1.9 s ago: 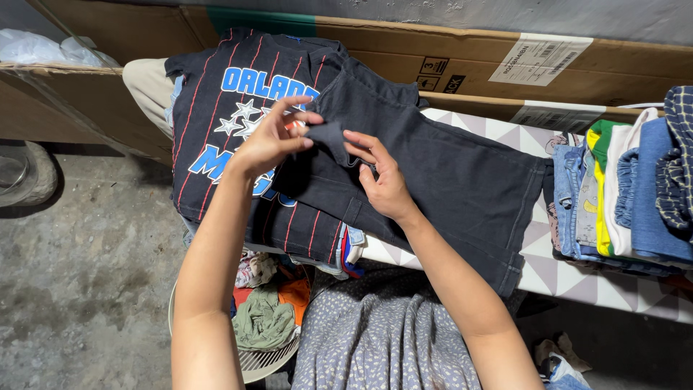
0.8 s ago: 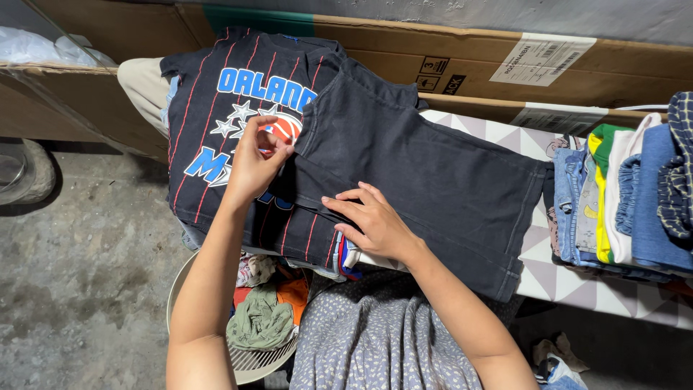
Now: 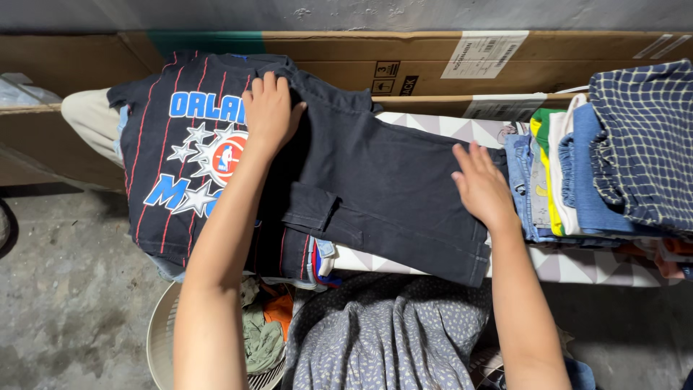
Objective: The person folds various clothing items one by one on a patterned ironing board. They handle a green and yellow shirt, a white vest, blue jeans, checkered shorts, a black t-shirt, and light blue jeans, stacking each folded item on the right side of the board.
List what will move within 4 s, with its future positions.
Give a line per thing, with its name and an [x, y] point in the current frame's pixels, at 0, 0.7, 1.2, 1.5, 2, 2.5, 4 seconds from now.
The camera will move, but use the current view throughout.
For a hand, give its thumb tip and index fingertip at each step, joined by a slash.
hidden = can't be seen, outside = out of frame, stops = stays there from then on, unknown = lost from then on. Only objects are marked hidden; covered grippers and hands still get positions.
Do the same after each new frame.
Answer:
plain black t-shirt: [374, 179] [362, 185] [359, 205] [360, 202] [363, 196] [361, 190] [377, 180]
left hand: [303, 108]/[282, 87] [263, 105]/[252, 105] [279, 136]/[261, 123] [270, 147]/[252, 109] [268, 117]/[253, 80] [269, 96]/[256, 70] [300, 143]/[292, 110]
right hand: [456, 173]/[461, 146] [471, 190]/[480, 188] [467, 237]/[467, 229] [483, 226]/[494, 211] [478, 199]/[495, 189] [483, 195]/[494, 178] [436, 188]/[463, 159]

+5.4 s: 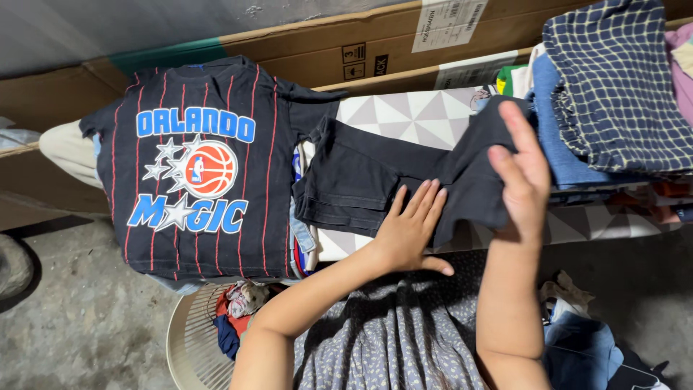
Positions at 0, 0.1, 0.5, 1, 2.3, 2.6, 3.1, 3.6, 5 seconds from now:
plain black t-shirt: [401, 179] [389, 177] [365, 190] [374, 181] [357, 126] [380, 127] [380, 165] [379, 156] [424, 149]
left hand: [450, 274]/[439, 191] [429, 281]/[421, 215] [406, 315]/[400, 246] [372, 174]/[370, 138] [337, 160]/[375, 144] [338, 125]/[355, 120] [345, 163]/[343, 138] [343, 156]/[340, 130] [388, 145]/[375, 89]
right hand: [492, 151]/[506, 105] [454, 148]/[469, 102] [354, 158]/[370, 97] [377, 198]/[389, 158] [402, 173]/[379, 142] [404, 197]/[386, 197] [412, 268]/[402, 255] [469, 364]/[449, 344] [512, 164]/[495, 136]

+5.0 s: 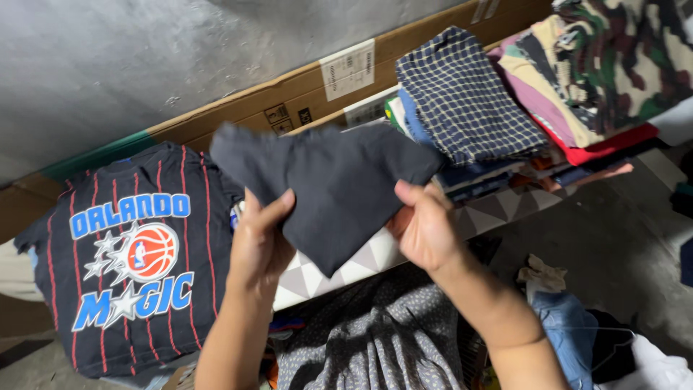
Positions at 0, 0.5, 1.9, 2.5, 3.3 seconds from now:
plain black t-shirt: [330, 190] [473, 65] [450, 108] [441, 104] [411, 102]
left hand: [291, 197]/[273, 153] [430, 71]/[413, 36] [390, 108]/[353, 76] [380, 119]/[342, 89] [170, 244]/[134, 232]
right hand: [402, 183]/[383, 164] [539, 82]/[531, 58] [404, 108]/[413, 74] [434, 81]/[442, 53] [220, 221]/[218, 201]

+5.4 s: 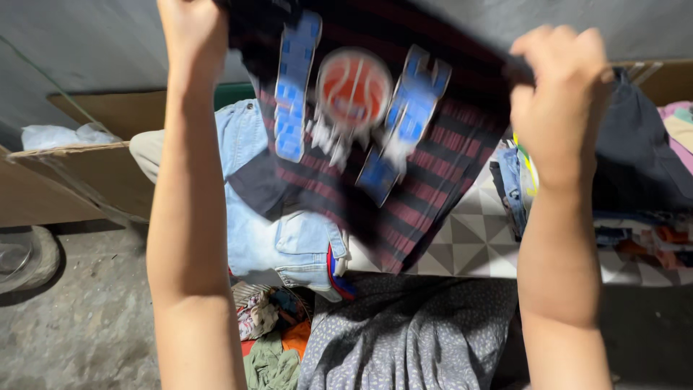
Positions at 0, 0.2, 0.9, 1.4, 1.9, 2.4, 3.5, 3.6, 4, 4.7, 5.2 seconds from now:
Orlando Magic striped t-shirt: [363, 114] [360, 51] [375, 222] [368, 211] [368, 215] [367, 219] [359, 212] [356, 208] [375, 125] [355, 162] [365, 182]
right hand: [531, 82]/[519, 66] [557, 112]/[557, 108] [497, 310]/[481, 298] [471, 236]/[490, 213] [489, 278]/[490, 272] [477, 294]/[475, 280] [480, 272]/[475, 257] [481, 249]/[477, 237] [542, 93]/[542, 95] [456, 211]/[453, 209] [456, 238]/[462, 228]

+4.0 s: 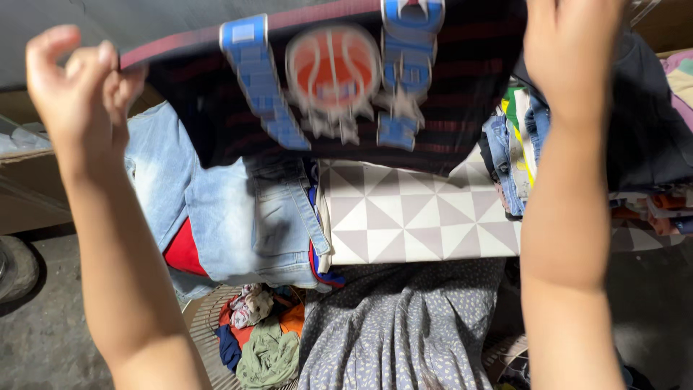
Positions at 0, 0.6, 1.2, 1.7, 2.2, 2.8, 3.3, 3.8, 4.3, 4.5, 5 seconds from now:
Orlando Magic striped t-shirt: [336, 87] [321, 133] [335, 155] [335, 162] [335, 162] [339, 164] [349, 165] [335, 183] [342, 191] [342, 191] [342, 177]
left hand: [101, 59]/[65, 43] [201, 177]/[179, 158] [236, 235]/[219, 209] [288, 218]/[270, 186] [271, 209]/[251, 181] [233, 125]/[210, 118] [254, 85]/[246, 85] [207, 181]/[213, 178] [228, 152]/[209, 136] [226, 148]/[220, 134] [231, 130]/[206, 112]
right hand: [534, 23]/[533, 27] [439, 176]/[436, 174] [441, 204]/[448, 193] [379, 228]/[385, 187] [385, 202]/[396, 168] [410, 98]/[427, 75] [417, 82]/[420, 68] [444, 166]/[438, 161] [436, 146]/[441, 122] [440, 143]/[439, 128] [444, 118]/[450, 105]

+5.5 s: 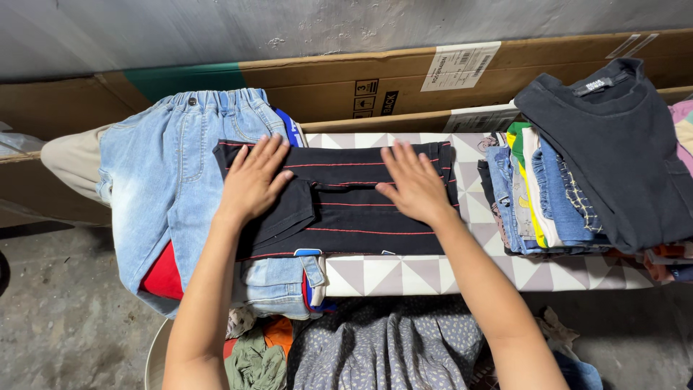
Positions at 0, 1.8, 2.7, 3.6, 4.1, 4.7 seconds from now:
Orlando Magic striped t-shirt: [341, 198] [370, 215] [373, 209] [403, 186] [416, 202] [487, 193]
left hand: [290, 173]/[286, 141] [419, 284]/[423, 254] [360, 194]/[347, 160] [334, 157]/[356, 161] [388, 228]/[369, 187] [447, 238]/[431, 138]
right hand: [377, 185]/[386, 148] [370, 181]/[380, 130] [401, 216]/[420, 180] [423, 240]/[408, 231] [437, 271]/[415, 258] [573, 240]/[554, 215]

